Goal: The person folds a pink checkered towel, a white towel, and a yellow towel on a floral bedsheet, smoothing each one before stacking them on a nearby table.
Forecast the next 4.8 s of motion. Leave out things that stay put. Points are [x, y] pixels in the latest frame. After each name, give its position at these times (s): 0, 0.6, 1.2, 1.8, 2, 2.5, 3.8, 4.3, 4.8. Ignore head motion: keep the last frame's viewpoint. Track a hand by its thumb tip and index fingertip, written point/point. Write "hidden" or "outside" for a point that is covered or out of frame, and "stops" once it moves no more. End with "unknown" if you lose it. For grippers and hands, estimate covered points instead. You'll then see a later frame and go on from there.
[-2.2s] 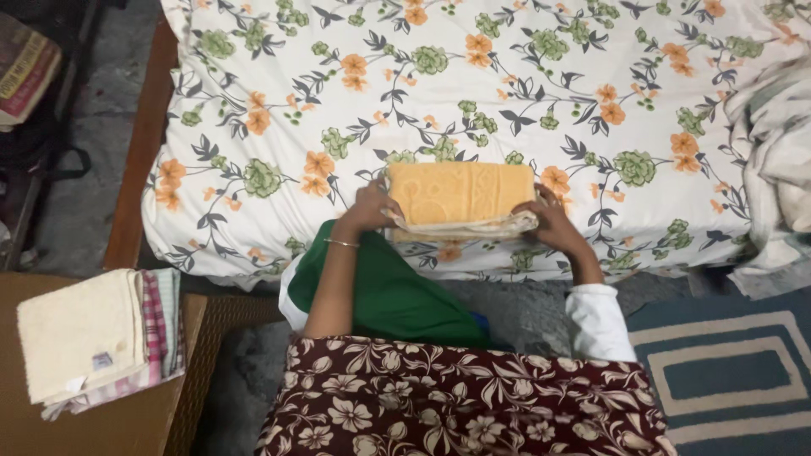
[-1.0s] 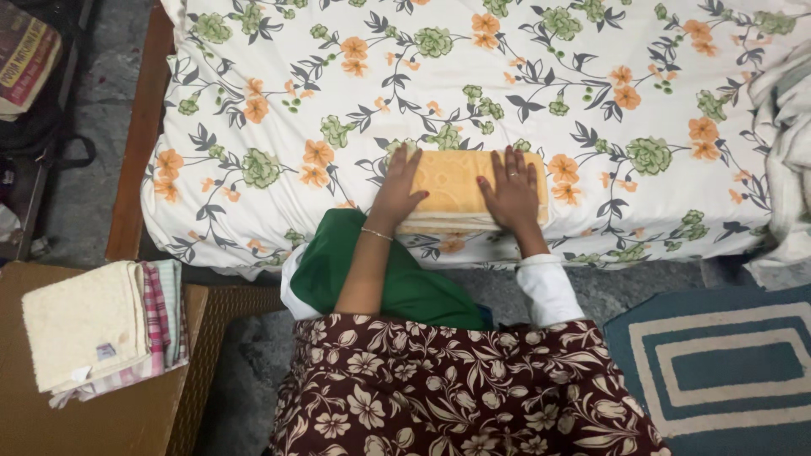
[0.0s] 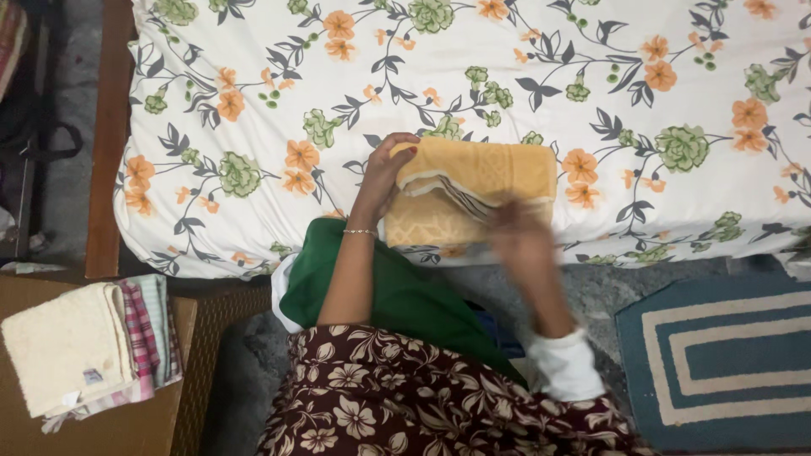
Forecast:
yellow towel: [471, 189] [465, 167] [469, 152] [478, 139] [475, 154] [491, 148] [438, 135] [442, 144] [451, 157]
left hand: [413, 151]/[418, 145] [383, 113]/[387, 102] [399, 139]/[378, 115] [404, 161]/[389, 155] [408, 159]/[389, 149] [433, 164]/[426, 130] [428, 143]/[423, 137] [417, 122]/[395, 108] [430, 105]/[415, 76]
right hand: [494, 221]/[496, 210] [512, 142]/[518, 144] [526, 120]/[552, 90] [573, 155]/[562, 167] [564, 148]/[544, 155] [543, 153]/[558, 101] [399, 226]/[395, 186] [466, 143]/[473, 115] [445, 94]/[455, 67]

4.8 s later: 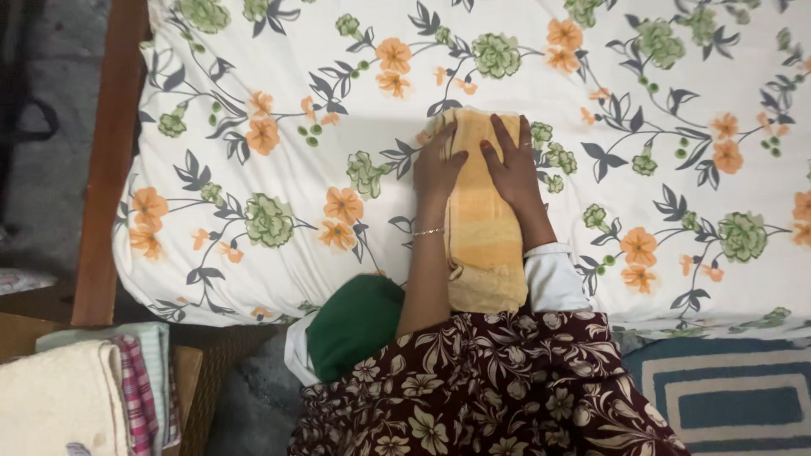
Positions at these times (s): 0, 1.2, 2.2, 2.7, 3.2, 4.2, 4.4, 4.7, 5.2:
yellow towel: [483, 210] [470, 201] [470, 203] [471, 212] [27, 407] [46, 400] [55, 387] [55, 380] [39, 427]
left hand: [467, 155]/[453, 122] [419, 165]/[412, 155] [465, 187]/[461, 179] [456, 228]/[439, 168] [64, 423]/[33, 387] [118, 404]/outside [140, 377]/[94, 370] [135, 374]/[86, 370] [187, 335]/[124, 324]
right hand: [484, 145]/[496, 116] [435, 279]/[431, 241] [504, 194]/[490, 197] [525, 198]/[495, 177] [166, 363]/[142, 319] [165, 331]/[148, 292] [173, 381]/[122, 363] [207, 379]/[155, 360] [425, 288]/[403, 281]

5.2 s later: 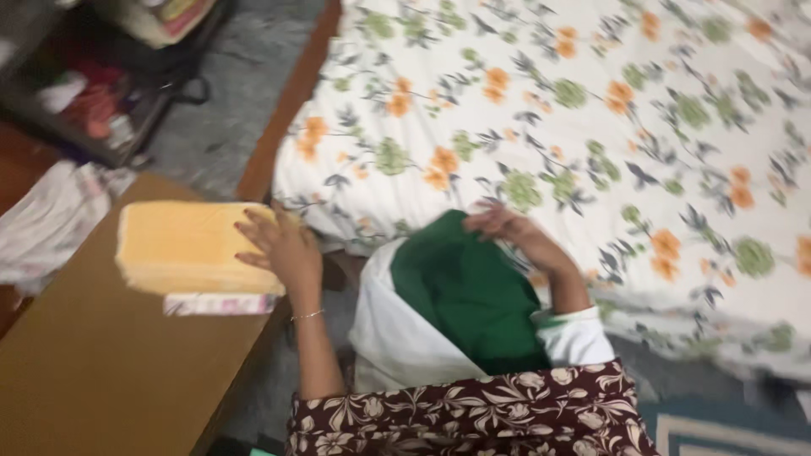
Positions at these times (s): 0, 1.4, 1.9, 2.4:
yellow towel: [203, 247] hidden hidden [264, 223]
bunch of white and cream towels: hidden outside outside [728, 232]
left hand: [306, 229]/[273, 204] [562, 259]/[558, 239] [566, 261]/[565, 244] [541, 224]/[513, 210]
right hand: [499, 221]/[480, 220] outside [657, 259]/[664, 274] [528, 232]/[532, 232]

